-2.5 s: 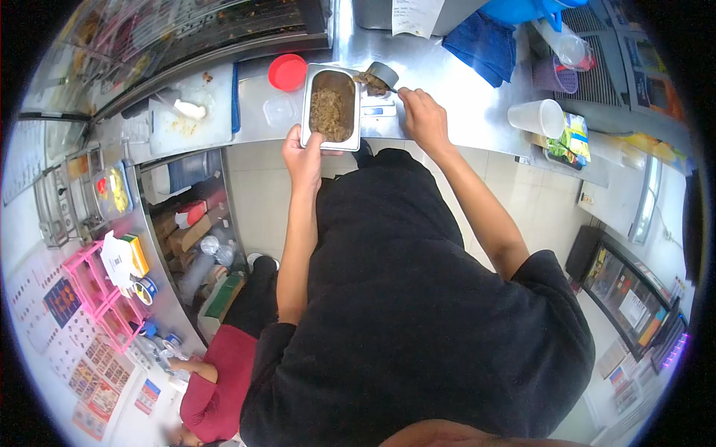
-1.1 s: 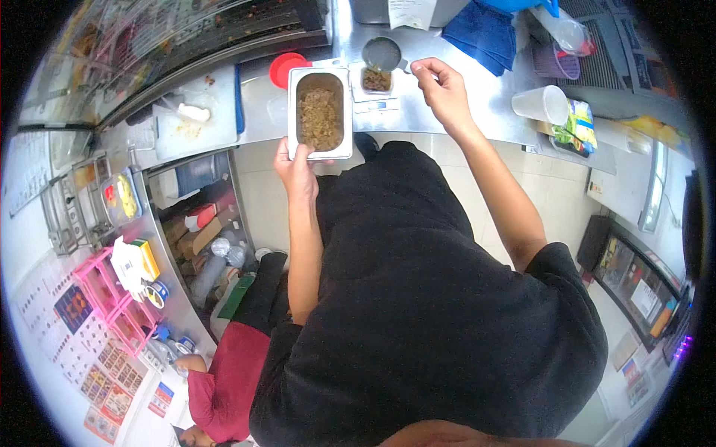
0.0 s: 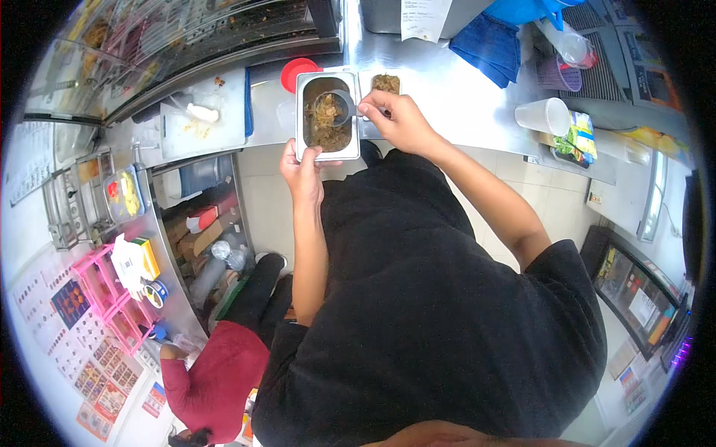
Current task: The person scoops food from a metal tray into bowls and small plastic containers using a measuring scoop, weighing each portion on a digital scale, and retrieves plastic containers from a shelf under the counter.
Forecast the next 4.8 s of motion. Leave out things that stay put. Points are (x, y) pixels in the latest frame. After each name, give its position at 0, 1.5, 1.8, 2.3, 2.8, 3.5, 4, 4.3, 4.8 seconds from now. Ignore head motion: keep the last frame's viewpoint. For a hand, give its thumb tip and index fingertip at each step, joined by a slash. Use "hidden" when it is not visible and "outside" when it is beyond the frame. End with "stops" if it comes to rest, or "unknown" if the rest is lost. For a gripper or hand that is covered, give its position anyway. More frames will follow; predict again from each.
rectangular metal food tray: (328, 115) (349, 109) (349, 111) (344, 119) (337, 121) (342, 125) (332, 121) stops
gray measuring scoop: (335, 108) (401, 76) (372, 81) (338, 111) (327, 140) (333, 141) (342, 112) (382, 80) (394, 77)
left hand: (316, 145)/(313, 145) (335, 133)/(334, 136) (333, 137)/(330, 138) (328, 146)/(323, 150) (328, 156)/(321, 150) (329, 159)/(317, 164) (315, 154)/(309, 143) (320, 145)/(312, 149) (319, 146)/(313, 149)
right hand: (362, 109)/(364, 111) (419, 91)/(419, 90) (396, 101)/(396, 99) (354, 119)/(359, 115) (348, 127)/(354, 128) (349, 125)/(351, 134) (374, 107)/(373, 115) (415, 81)/(413, 90) (420, 101)/(414, 94)

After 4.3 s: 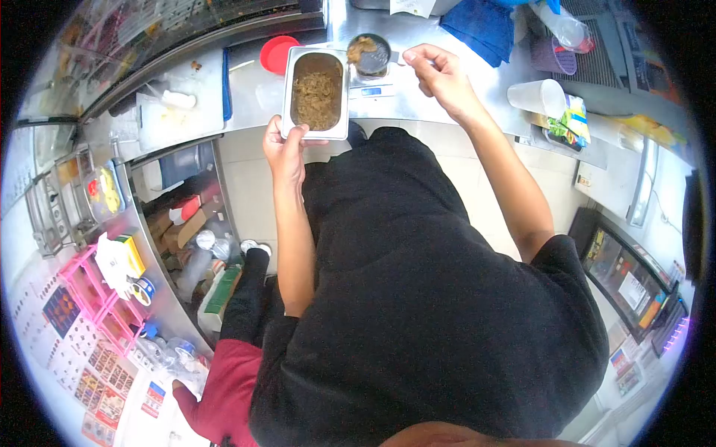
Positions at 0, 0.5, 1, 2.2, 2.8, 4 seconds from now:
rectangular metal food tray: (317, 93) (316, 96) (312, 102) (308, 101) (309, 108) (304, 102)
gray measuring scoop: (370, 54) (382, 52) (383, 50) (348, 62) (298, 106) (303, 85)
left hand: (303, 125)/(294, 129) (302, 126)/(296, 130) (299, 134)/(293, 132) (287, 136)/(277, 142) (303, 146)/(294, 151) (283, 136)/(276, 143)
right hand: (406, 55)/(404, 64) (410, 77)/(404, 70) (409, 66)/(411, 65) (387, 58)/(383, 59) (308, 92)/(314, 97) (335, 78)/(335, 90)

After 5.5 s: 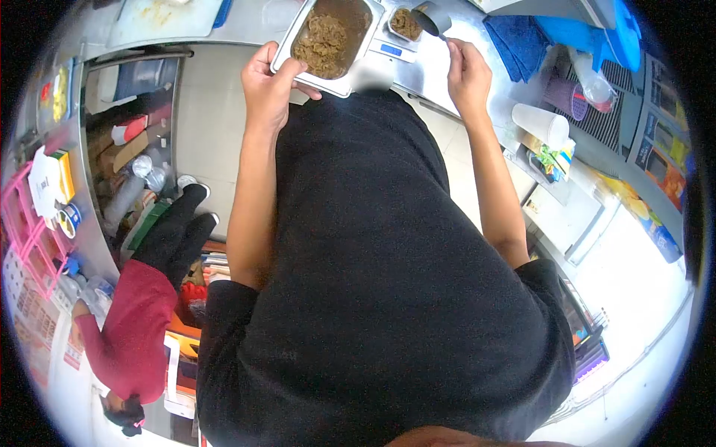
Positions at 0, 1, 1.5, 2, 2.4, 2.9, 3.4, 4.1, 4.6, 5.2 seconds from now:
rectangular metal food tray: (330, 37) (319, 30) (319, 27) (303, 59) (311, 71) (290, 62) (272, 78) (280, 74) (284, 79) (314, 58)
gray measuring scoop: (431, 18) (454, 8) (408, 2) (299, 49) (293, 65) (332, 37) (303, 68) (286, 65) (290, 78) (344, 31)
left hand: (301, 62)/(296, 62) (286, 62)/(278, 65) (278, 59)/(265, 64) (267, 58)/(264, 59) (283, 55)/(278, 53) (229, 66)/(204, 54) (202, 72)/(174, 64) (214, 68)/(189, 58) (240, 98)/(219, 97) (272, 90)/(249, 94)
right hand: (448, 47)/(449, 43) (480, 28)/(473, 31) (452, 21)/(447, 21) (331, 61)/(329, 55) (326, 77)/(328, 72) (382, 73)/(383, 61) (362, 74)/(345, 65) (352, 61)/(326, 52) (315, 101)/(323, 93) (368, 37)/(378, 44)

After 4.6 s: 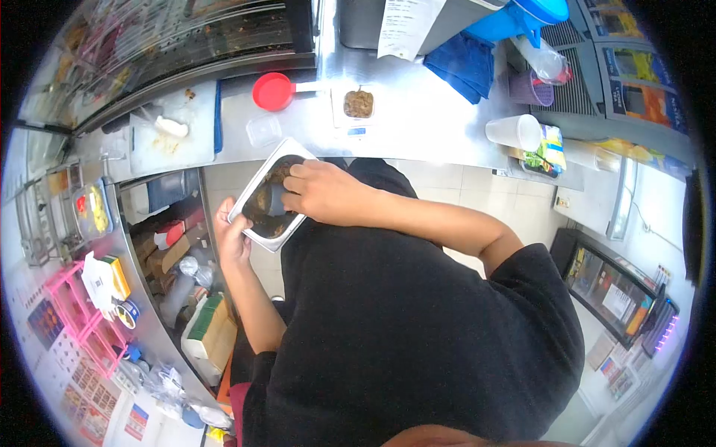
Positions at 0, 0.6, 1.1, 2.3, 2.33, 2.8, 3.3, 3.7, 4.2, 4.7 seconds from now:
rectangular metal food tray: (274, 194) (288, 174) (292, 162) (290, 152) (291, 152) (297, 153) (297, 159) (259, 202) (254, 205) (261, 194)
gray measuring scoop: (272, 200) (294, 154) (274, 189) (363, 99) (364, 100) (369, 92) (292, 178) (256, 213) (252, 216) (259, 207)
left hand: (248, 216)/(233, 219) (267, 206)/(252, 214) (274, 199)/(263, 209) (280, 179)/(270, 186) (280, 179)/(270, 186) (287, 177)/(280, 180) (279, 185)/(272, 187) (249, 232)/(239, 237) (245, 233)/(236, 238) (249, 223)/(240, 227)
right hand: (294, 211)/(298, 203) (311, 152)/(321, 152) (276, 191)/(287, 189) (389, 125)/(387, 121) (389, 125)/(387, 120) (396, 109)/(399, 112) (324, 144)/(319, 125) (360, 122)/(343, 67) (350, 132)/(356, 67) (358, 105)/(366, 66)

